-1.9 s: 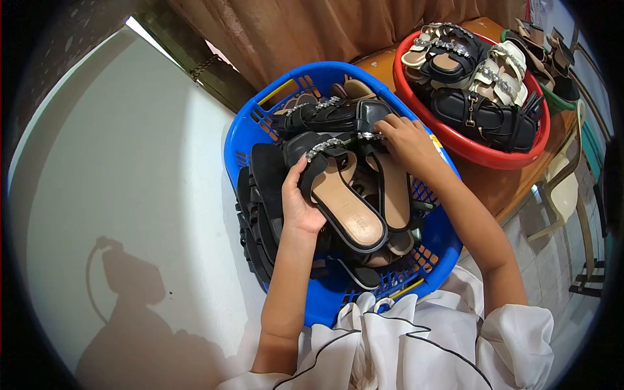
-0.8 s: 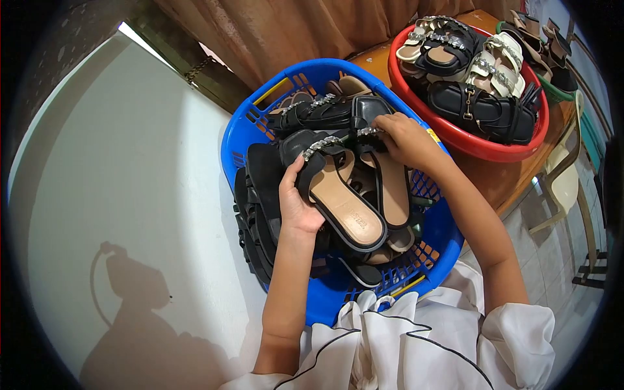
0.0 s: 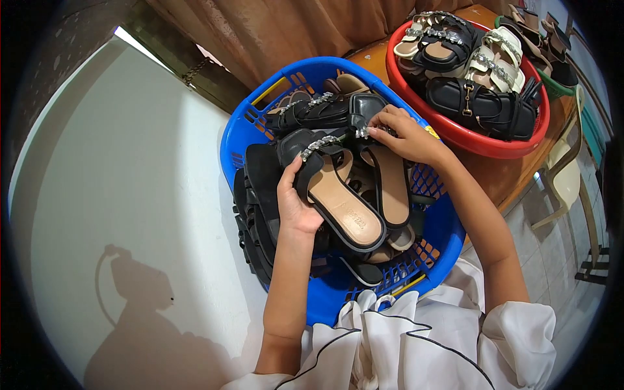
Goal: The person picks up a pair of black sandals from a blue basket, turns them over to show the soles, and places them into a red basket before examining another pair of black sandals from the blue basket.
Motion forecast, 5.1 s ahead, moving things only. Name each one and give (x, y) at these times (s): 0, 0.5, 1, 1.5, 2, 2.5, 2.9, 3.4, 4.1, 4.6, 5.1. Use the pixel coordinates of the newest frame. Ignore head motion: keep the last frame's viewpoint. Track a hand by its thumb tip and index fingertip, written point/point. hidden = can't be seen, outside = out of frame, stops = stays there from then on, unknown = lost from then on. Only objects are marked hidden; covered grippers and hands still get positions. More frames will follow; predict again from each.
black rhinestone slide sandal: (331, 191) (332, 191) (332, 186) (329, 179) (319, 177) (304, 163) (271, 177) (279, 176) (295, 174) (299, 153) (293, 146)
black rhinestone slide sandal: (383, 161) (383, 160) (383, 159) (390, 131) (381, 107) (377, 115) (398, 116) (399, 119) (398, 126) (377, 127) (373, 107)
left hand: (300, 157)/(322, 151) (299, 158)/(320, 152) (297, 158)/(315, 149) (320, 178)/(330, 155) (285, 156)/(313, 141) (289, 158)/(313, 144) (281, 164)/(308, 131) (287, 165)/(310, 136) (295, 163)/(309, 151) (288, 161)/(272, 153) (282, 162)/(262, 152)
right hand: (374, 133)/(373, 125) (398, 131)/(410, 133) (395, 152)/(407, 121) (398, 118)/(399, 98) (408, 105)/(407, 80) (412, 94)/(395, 85) (401, 116)/(365, 132) (397, 122)/(362, 133) (390, 123)/(376, 134) (393, 112)/(381, 115) (399, 115)/(399, 89)

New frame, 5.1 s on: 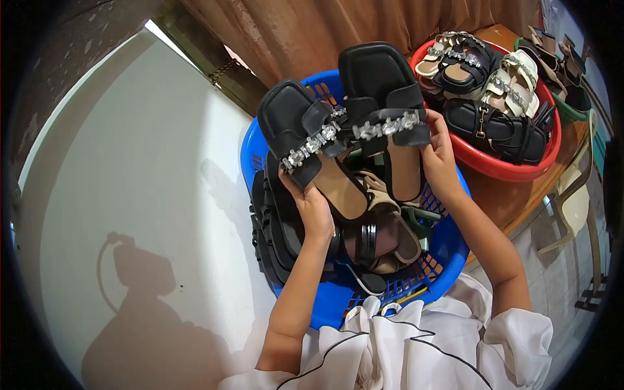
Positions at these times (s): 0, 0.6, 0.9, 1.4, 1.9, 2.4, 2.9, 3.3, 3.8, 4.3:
black rhinestone slide sandal: (314, 154) (302, 157) (326, 169) (322, 170) (321, 163) (327, 162) (341, 164) (343, 168) (332, 168) (311, 171)
black rhinestone slide sandal: (392, 125) (388, 135) (389, 131) (394, 136) (391, 141) (416, 133) (421, 132) (424, 131) (424, 123) (403, 133)
left hand: (302, 169)/(285, 157) (297, 181)/(287, 164) (306, 168)/(320, 157) (309, 163)/(319, 154) (272, 169)/(311, 145) (298, 171)/(320, 150) (338, 183)/(341, 158) (349, 190)/(342, 161) (315, 187)/(329, 160) (269, 190)/(292, 156)
right hand: (415, 134)/(417, 110) (417, 146)/(420, 118) (409, 133)/(405, 119) (415, 129)/(406, 120) (439, 112)/(402, 110) (470, 111)/(422, 98) unknown

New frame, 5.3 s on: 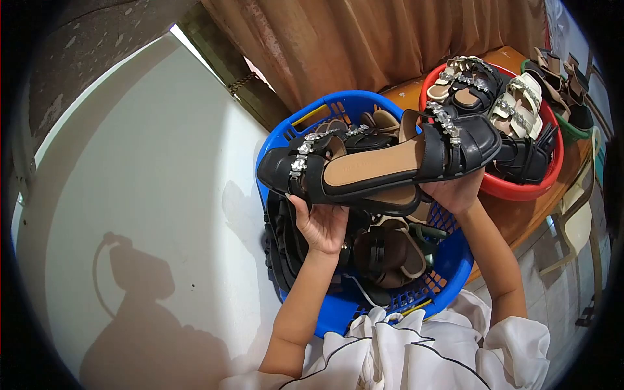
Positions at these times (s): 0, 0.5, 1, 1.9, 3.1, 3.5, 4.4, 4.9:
black rhinestone slide sandal: (330, 187) (335, 186) (343, 184) (338, 186) (323, 188) (322, 189) (326, 183) (384, 169)
black rhinestone slide sandal: (414, 159) (421, 152) (420, 141) (414, 159) (376, 178) (367, 186) (357, 179) (410, 163)
left hand: (286, 198)/(314, 167) (294, 196)/(323, 169) (312, 195)/(334, 171) (298, 193)/(332, 168) (283, 196)/(313, 170) (281, 201)/(313, 170) (294, 195)/(330, 166) (330, 183)/(360, 169)
right hand: (481, 141)/(433, 128) (489, 145)/(438, 129) (492, 140)/(432, 123) (456, 158)/(425, 148) (422, 203)/(408, 171) (463, 238)/(410, 166) (423, 236)/(395, 159) (469, 161)/(461, 145)

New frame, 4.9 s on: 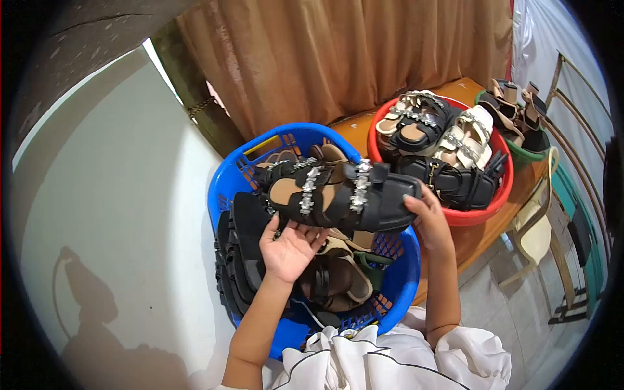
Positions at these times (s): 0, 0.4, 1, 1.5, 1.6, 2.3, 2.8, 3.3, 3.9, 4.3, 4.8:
black rhinestone slide sandal: (327, 203) (447, 186) (453, 172) (452, 155) (452, 157) (448, 154) stops
black rhinestone slide sandal: (351, 197) (463, 176) (469, 159) (463, 138) stops
left hand: (276, 216)/(304, 202) (276, 216)/(305, 198) (287, 219)/(316, 206) (279, 218)/(305, 204) (276, 217)/(302, 203) (230, 212)/(237, 223) (204, 216)/(212, 214) (213, 214)/(221, 211) (215, 213)/(224, 211) stops
right hand: (407, 196)/(401, 180) (516, 165)/(509, 152) (511, 129)/(506, 130) (484, 97)/(482, 100) (476, 107)/(479, 110) (360, 131)/(361, 117) (300, 185)/(312, 163) (306, 191)/(307, 172) (301, 189)/(309, 165) stops

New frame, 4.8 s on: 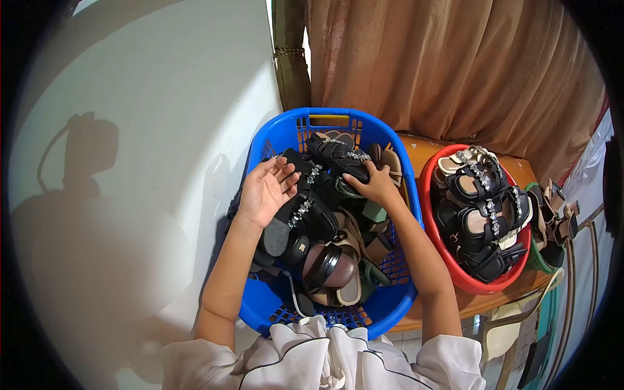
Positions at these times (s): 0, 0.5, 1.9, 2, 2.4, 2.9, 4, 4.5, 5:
black rhinestone slide sandal: (333, 159) (333, 159) (284, 175) (287, 175) (309, 181) (314, 187) (301, 184) (303, 186) (298, 173)
black rhinestone slide sandal: (348, 158) (348, 157) (340, 152) (340, 150) (383, 163) (365, 173) (364, 171) (345, 176) (355, 149)
left hand: (272, 160)/(282, 163) (276, 162)/(286, 165) (287, 174)/(291, 162) (290, 174)/(294, 162) (332, 203)/(330, 184) (343, 213)/(340, 205) (301, 176)/(309, 173) (299, 177)/(310, 175) (287, 168)/(300, 170)
right hand: (347, 179)/(367, 163) (345, 178)/(366, 164) (380, 177)/(395, 128) (389, 164)/(395, 125) (436, 145)/(412, 127) (393, 143)/(362, 141) (390, 146)/(364, 146) (345, 169)/(360, 161) (365, 161)/(375, 142)

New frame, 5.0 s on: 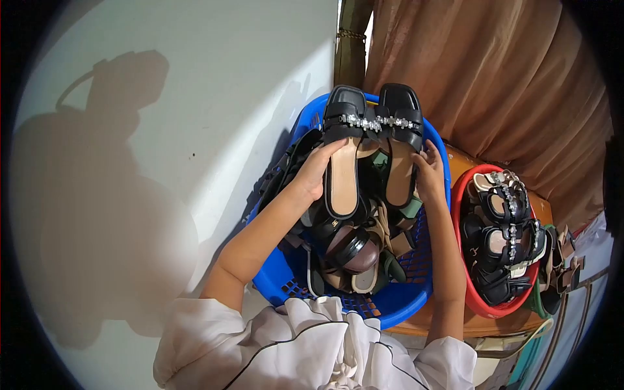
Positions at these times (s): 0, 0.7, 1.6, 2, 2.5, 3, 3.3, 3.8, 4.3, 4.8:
black rhinestone slide sandal: (343, 151) (342, 145) (324, 144) (337, 144) (348, 142) (349, 120) (346, 119) (346, 153) (351, 150) (352, 143)
black rhinestone slide sandal: (400, 143) (435, 155) (427, 161) (433, 164) (409, 154) (412, 126) (435, 131) (401, 157) (405, 149) (423, 145)
left hand: (343, 141)/(353, 147) (329, 133)/(355, 139) (341, 161)/(368, 172) (340, 144)/(358, 162) (333, 136)/(341, 133) (339, 141)/(336, 127) (334, 141)/(331, 127) (337, 140)/(346, 139) (330, 126)/(349, 130) (331, 123)/(354, 127)
right hand: (413, 155)/(424, 140) (431, 145)/(411, 137) (416, 158)/(388, 159) (419, 160)/(395, 158) (427, 151)/(411, 148) (419, 152)/(427, 134) (432, 158)/(444, 140) (415, 150)/(402, 148) (426, 148)/(414, 137) (474, 156)/(438, 127)

